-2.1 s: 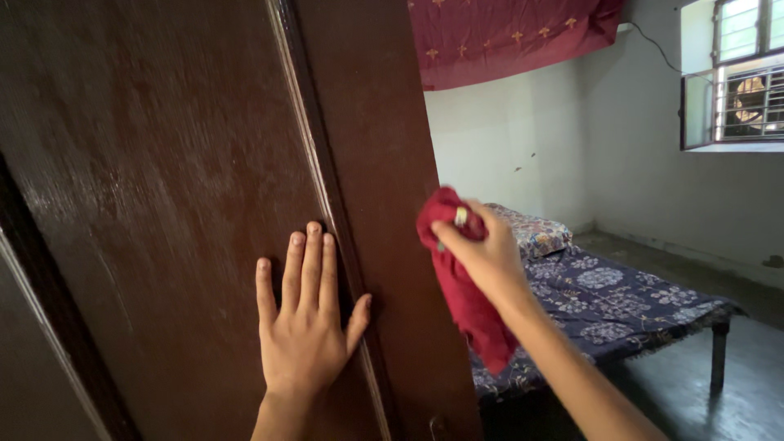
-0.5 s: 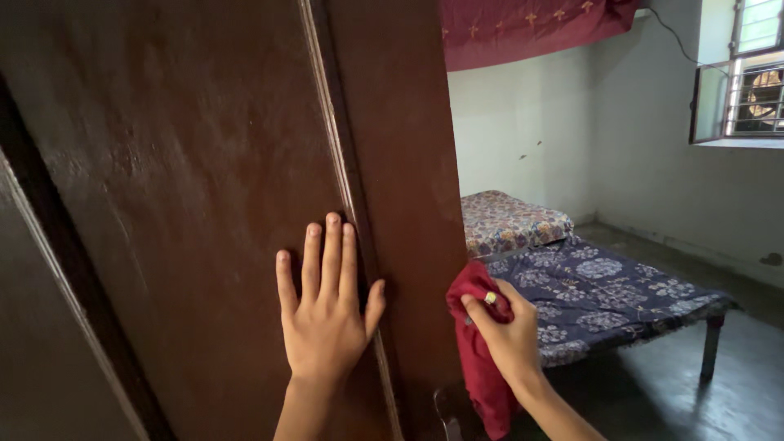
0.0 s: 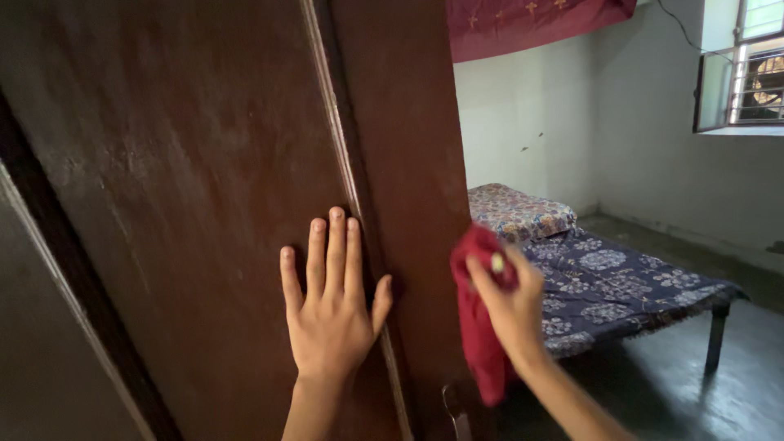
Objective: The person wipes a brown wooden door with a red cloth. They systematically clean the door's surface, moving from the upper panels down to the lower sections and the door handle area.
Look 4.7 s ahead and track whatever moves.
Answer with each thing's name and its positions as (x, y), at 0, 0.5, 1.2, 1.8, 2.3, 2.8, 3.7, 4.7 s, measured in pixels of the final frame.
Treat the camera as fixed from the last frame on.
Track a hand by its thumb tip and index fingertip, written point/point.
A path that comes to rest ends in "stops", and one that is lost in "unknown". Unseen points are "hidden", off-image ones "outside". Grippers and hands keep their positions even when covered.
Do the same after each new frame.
red cloth: (481, 306) (474, 266) (473, 317) (471, 282) (490, 371) (508, 404) (500, 425) (515, 403)
left hand: (385, 272)/(346, 222) (385, 275)/(346, 223) (388, 277)/(349, 225) (423, 392)/(390, 346) (426, 394)/(394, 349) (433, 392)/(397, 347) (433, 398)/(395, 356) (431, 404)/(399, 363)
right hand: (470, 263)/(477, 253) (467, 233)/(480, 225) (460, 305)/(479, 280) (446, 307)/(446, 278) (471, 389)/(470, 352) (474, 425)/(471, 385) (469, 427)/(491, 382) (482, 428)/(471, 382)

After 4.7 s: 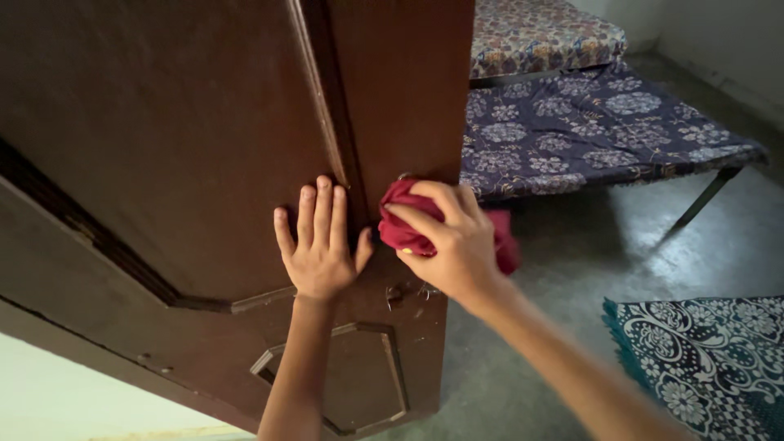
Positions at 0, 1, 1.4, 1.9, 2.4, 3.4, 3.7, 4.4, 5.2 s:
red cloth: (435, 227) (419, 289) (475, 211) (426, 256) (417, 259) (438, 228) (441, 264) (442, 271) (413, 292)
left hand: (366, 222)/(335, 184) (362, 222)/(335, 186) (360, 224)/(334, 189) (367, 232)/(343, 199) (368, 235)/(343, 201) (368, 238)/(341, 207) (368, 239)/(342, 206) (372, 238)/(342, 200) (372, 252)/(370, 209)
right hand: (403, 245)/(393, 205) (406, 264)/(422, 245) (493, 181)/(515, 166) (404, 257)/(435, 234) (388, 281)/(401, 255) (442, 228)/(443, 197) (438, 257)/(443, 227) (440, 271)/(444, 247) (402, 300)/(395, 276)

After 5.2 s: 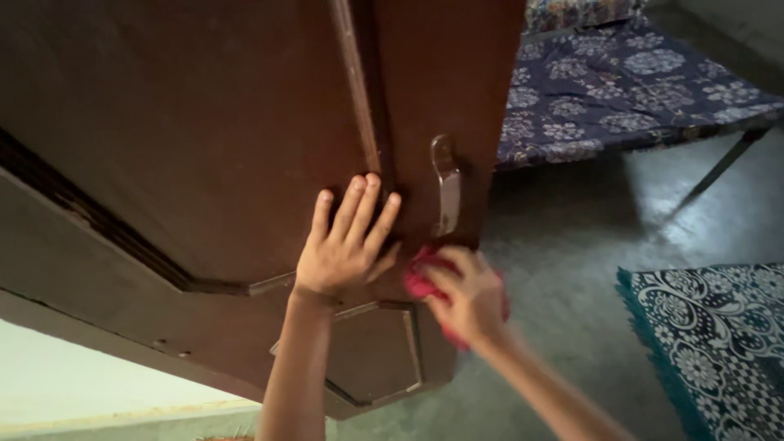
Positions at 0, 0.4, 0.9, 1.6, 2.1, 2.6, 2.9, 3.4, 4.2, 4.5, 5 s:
red cloth: (441, 284) (479, 282) (431, 312) (397, 270) (321, 24) (351, 170) outside (218, 155) (184, 78) (157, 154) (358, 251)
left hand: (396, 240)/(394, 194) (394, 242)/(395, 195) (388, 240)/(387, 197) (340, 215)/(311, 185) (341, 221)/(315, 189) (238, 192)/(198, 136) (183, 168)/(91, 106) (133, 214)/(62, 153) (101, 202)/(38, 143) (96, 196)/(34, 138) (90, 192)/(19, 132)
right hand: (428, 292)/(421, 268) (461, 292)/(444, 271) (418, 305)/(419, 273) (358, 283)/(358, 262) (295, 20)/outside (296, 210)/(282, 183) outside (188, 181)/(160, 180) (162, 87)/(103, 66) (142, 188)/(113, 159) (342, 260)/(307, 271)

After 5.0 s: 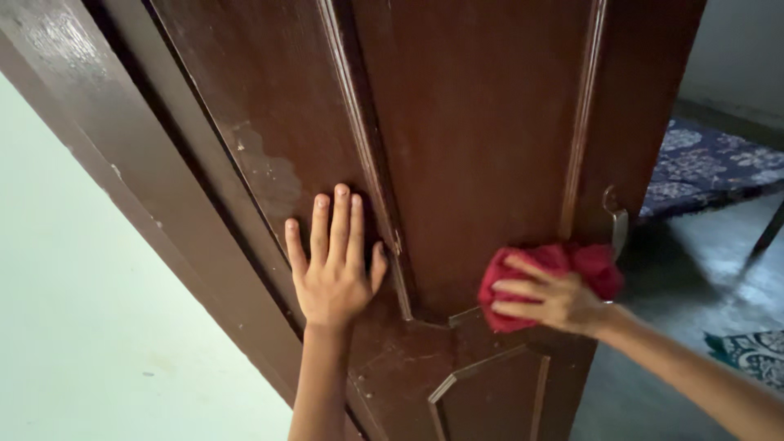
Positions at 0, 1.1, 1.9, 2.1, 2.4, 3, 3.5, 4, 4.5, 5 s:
red cloth: (539, 282) (416, 316) (394, 283) (375, 218) (323, 92) (309, 28) (304, 25) outside (501, 39) (502, 91)
left hand: (374, 237)/(351, 192) (342, 314)/(349, 269) (309, 336)/(314, 304) (284, 288)/(293, 256) (224, 153)/(211, 111) (308, 136)/(235, 100) (338, 128)/(241, 93) (313, 135)/(283, 87) (367, 152)/(299, 119) (373, 163)/(312, 129)
right hand: (517, 297)/(496, 307) (400, 344)/(376, 343) (376, 316)/(353, 317) (347, 253)/(320, 249) (285, 152)/(252, 150) (297, 85)/(265, 91) (269, 96)/(219, 74) (342, 24)/outside (446, 20)/outside (460, 82)/(485, 42)

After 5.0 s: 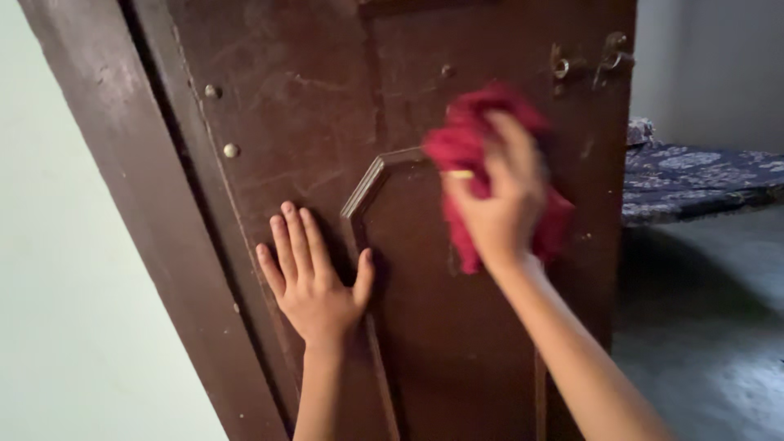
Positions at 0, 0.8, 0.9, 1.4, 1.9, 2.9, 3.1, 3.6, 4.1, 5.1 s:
red cloth: (496, 175) (539, 221) (528, 232) (420, 307) (432, 299) (427, 365) (437, 367) (505, 402) outside outside
left hand: (362, 245)/(300, 211) (337, 254)/(306, 219) (336, 256)/(307, 222) (319, 310)/(283, 287) (342, 314)/(297, 294) (380, 392)/(351, 336) (390, 394)/(349, 341) (408, 420)/(354, 349) outside outside
right hand: (451, 167)/(474, 128) (486, 216)/(514, 194) (487, 218)/(527, 190) (392, 335)/(398, 291) (398, 310)/(413, 274) (396, 372)/(412, 344) (407, 396)/(408, 359) (480, 381)/(536, 387) outside outside

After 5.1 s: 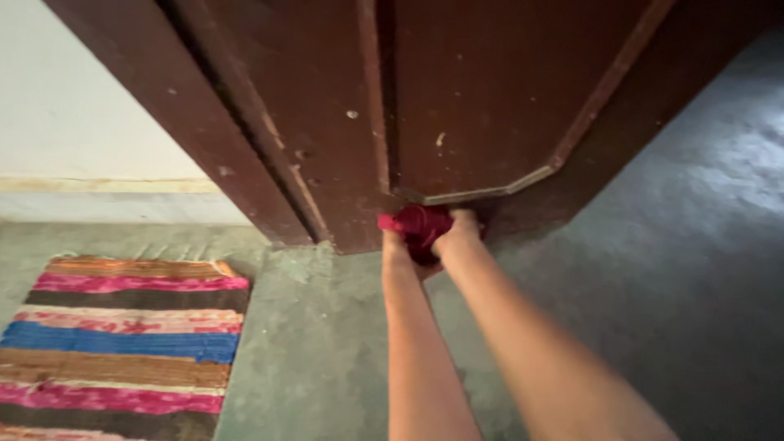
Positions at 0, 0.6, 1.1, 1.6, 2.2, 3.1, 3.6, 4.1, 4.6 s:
red cloth: (424, 229) (464, 229) (351, 237) (487, 210) (368, 218) (536, 222) (333, 253) (463, 248) (461, 239)
left hand: (389, 215)/(429, 218) (343, 237)/(352, 236) (311, 253)/(336, 249) (415, 202)/(440, 191) (316, 241)/(338, 237) (363, 235)/(384, 226) (276, 285)/(299, 273) (303, 269)/(323, 259) (305, 257)/(326, 246)
right hand: (453, 193)/(439, 194) (506, 197)/(509, 201) (391, 214)/(365, 203) (525, 192)/(516, 195) (422, 205)/(420, 211) (579, 201)/(580, 208) (368, 236)/(368, 237) (479, 243)/(485, 233) (482, 208)/(508, 213)

